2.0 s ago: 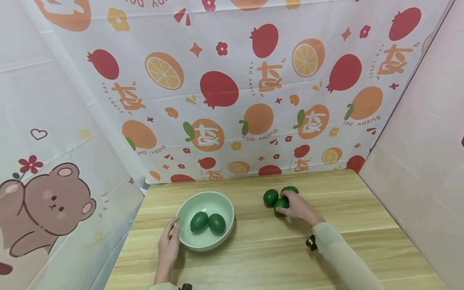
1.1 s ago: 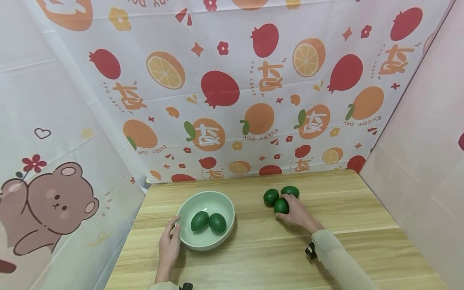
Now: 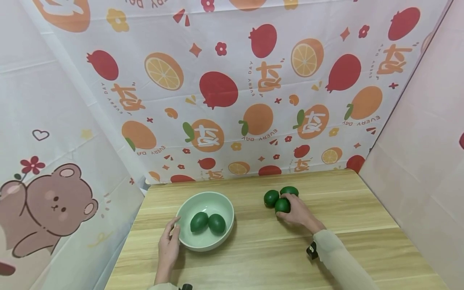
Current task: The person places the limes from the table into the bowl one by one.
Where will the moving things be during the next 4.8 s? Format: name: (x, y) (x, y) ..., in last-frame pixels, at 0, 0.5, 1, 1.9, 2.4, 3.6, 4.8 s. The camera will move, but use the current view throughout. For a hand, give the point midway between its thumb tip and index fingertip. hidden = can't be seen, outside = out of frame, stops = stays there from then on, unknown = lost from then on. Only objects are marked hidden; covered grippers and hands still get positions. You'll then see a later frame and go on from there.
green lime: (283, 206) (283, 203) (283, 195) (265, 188) (247, 189) (218, 207) (203, 224)
right hand: (268, 206) (268, 202) (266, 195) (249, 188) (232, 191) (201, 209) (186, 226)

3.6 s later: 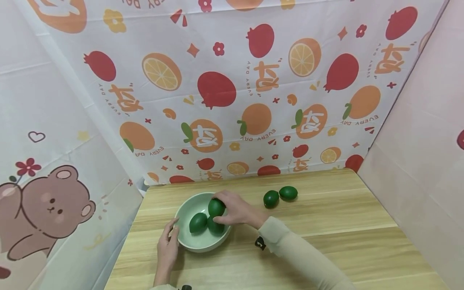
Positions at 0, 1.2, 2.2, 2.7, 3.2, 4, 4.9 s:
green lime: (216, 208) (201, 225) (201, 232) (202, 235) stops
right hand: (200, 209) (185, 226) (183, 233) (183, 237) (184, 239) (189, 218) (223, 190)

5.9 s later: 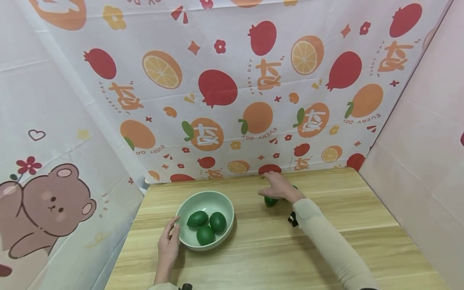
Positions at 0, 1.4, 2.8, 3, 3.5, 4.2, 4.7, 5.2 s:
green lime: (271, 199) (271, 197) (268, 193) (266, 191) (258, 183) (243, 179) (229, 183) (217, 189)
right hand: (248, 185) (252, 196) (251, 193) (250, 190) (242, 182) (226, 179) (213, 184) (199, 189)

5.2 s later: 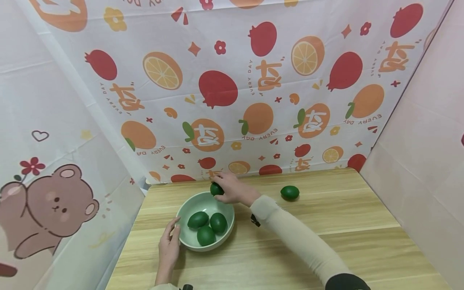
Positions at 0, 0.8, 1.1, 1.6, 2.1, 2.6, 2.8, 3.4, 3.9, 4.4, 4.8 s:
green lime: (218, 189) (208, 202) (207, 206) (208, 209) (210, 212) stops
right hand: (199, 190) (190, 202) (190, 207) (190, 210) (194, 213) (194, 215) (193, 214) (190, 208) (194, 197) (208, 188) (228, 182)

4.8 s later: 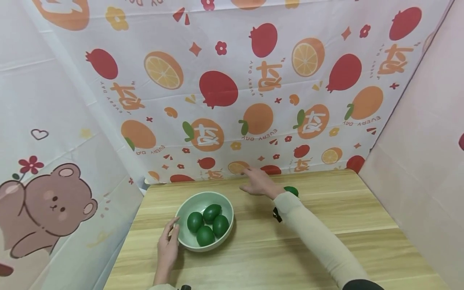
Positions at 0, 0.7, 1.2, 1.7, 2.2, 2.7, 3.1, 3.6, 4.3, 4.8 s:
green lime: (290, 192) (290, 192) (290, 192) (286, 191) (285, 192) (285, 192) (281, 186) (266, 180) (232, 184) (209, 195)
right hand: (228, 181) (258, 179) (266, 184) (268, 189) (270, 192) (270, 191) (265, 186) (250, 180) (216, 185) (193, 195)

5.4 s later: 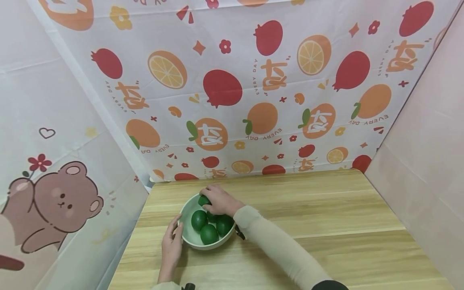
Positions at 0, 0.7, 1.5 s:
green lime: (205, 201) (202, 205) (202, 211)

